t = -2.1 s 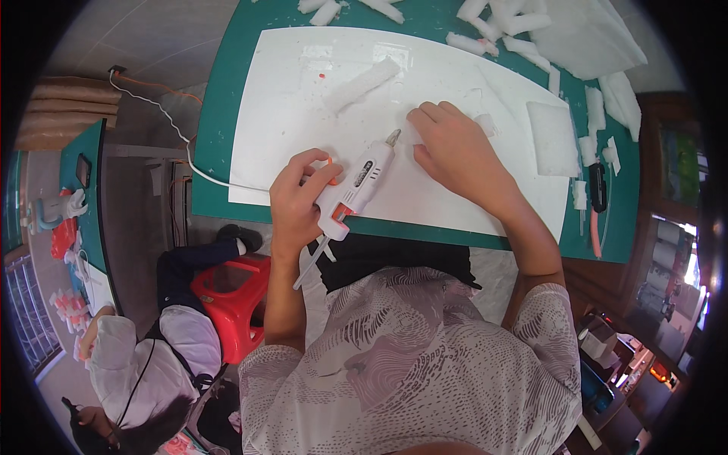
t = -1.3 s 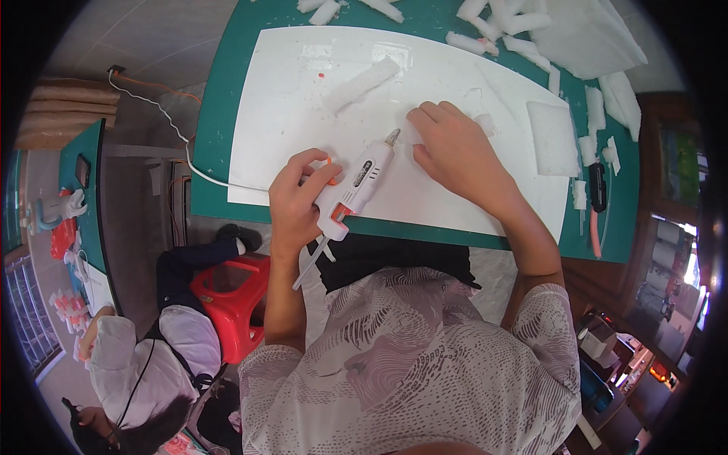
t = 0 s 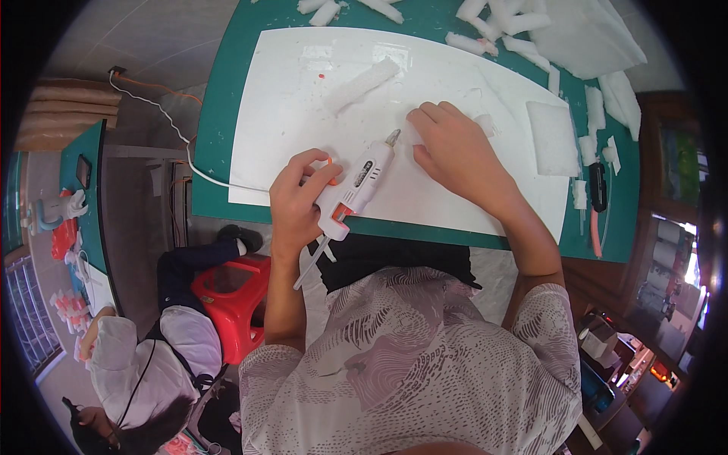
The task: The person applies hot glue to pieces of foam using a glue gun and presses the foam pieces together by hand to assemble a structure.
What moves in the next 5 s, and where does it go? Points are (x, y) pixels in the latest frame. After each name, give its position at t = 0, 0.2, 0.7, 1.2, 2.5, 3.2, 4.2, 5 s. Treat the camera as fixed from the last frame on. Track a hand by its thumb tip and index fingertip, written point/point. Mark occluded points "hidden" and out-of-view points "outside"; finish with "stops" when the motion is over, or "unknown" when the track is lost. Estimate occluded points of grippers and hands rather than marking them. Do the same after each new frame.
white hot glue gun: (355, 187) (355, 186) (350, 185) (330, 171) (330, 161) stops
left hand: (344, 195)/(336, 169) (343, 195)/(335, 168) (339, 197)/(333, 167) (322, 185)/(311, 158) stops

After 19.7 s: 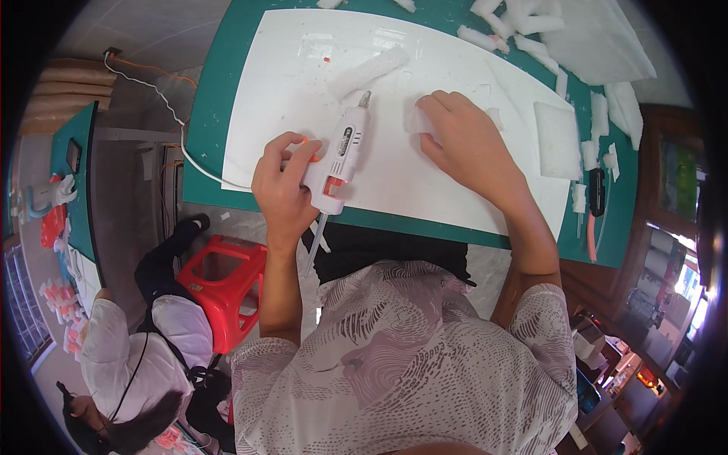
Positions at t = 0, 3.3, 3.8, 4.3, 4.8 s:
left hand: (319, 173)/(314, 143) (320, 173)/(314, 143) (321, 174)/(314, 143) (335, 173)/(317, 146) (333, 166)/(315, 143)

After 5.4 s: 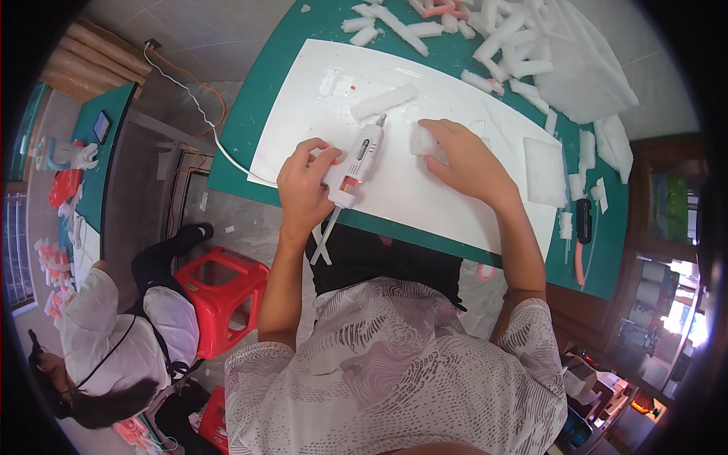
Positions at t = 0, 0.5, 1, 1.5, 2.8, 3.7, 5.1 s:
white hot glue gun: (357, 160) (358, 161) (352, 161) (295, 138) (415, 145) (413, 158) (358, 121)
white glued foam assembly: (425, 140) (426, 141) (447, 144) (458, 153) (464, 149) (460, 148) (452, 145)
left hand: (349, 177)/(338, 155) (351, 178)/(338, 155) (344, 176)/(333, 153) (295, 156)/(285, 136) (410, 162)/(401, 159) (406, 174)/(393, 172) (357, 141)/(348, 139)
right hand: (433, 157)/(428, 126) (432, 160)/(423, 121) (467, 161)/(460, 126) (483, 175)/(488, 132) (465, 172)/(498, 122) (465, 173)/(492, 122) (469, 175)/(485, 129)

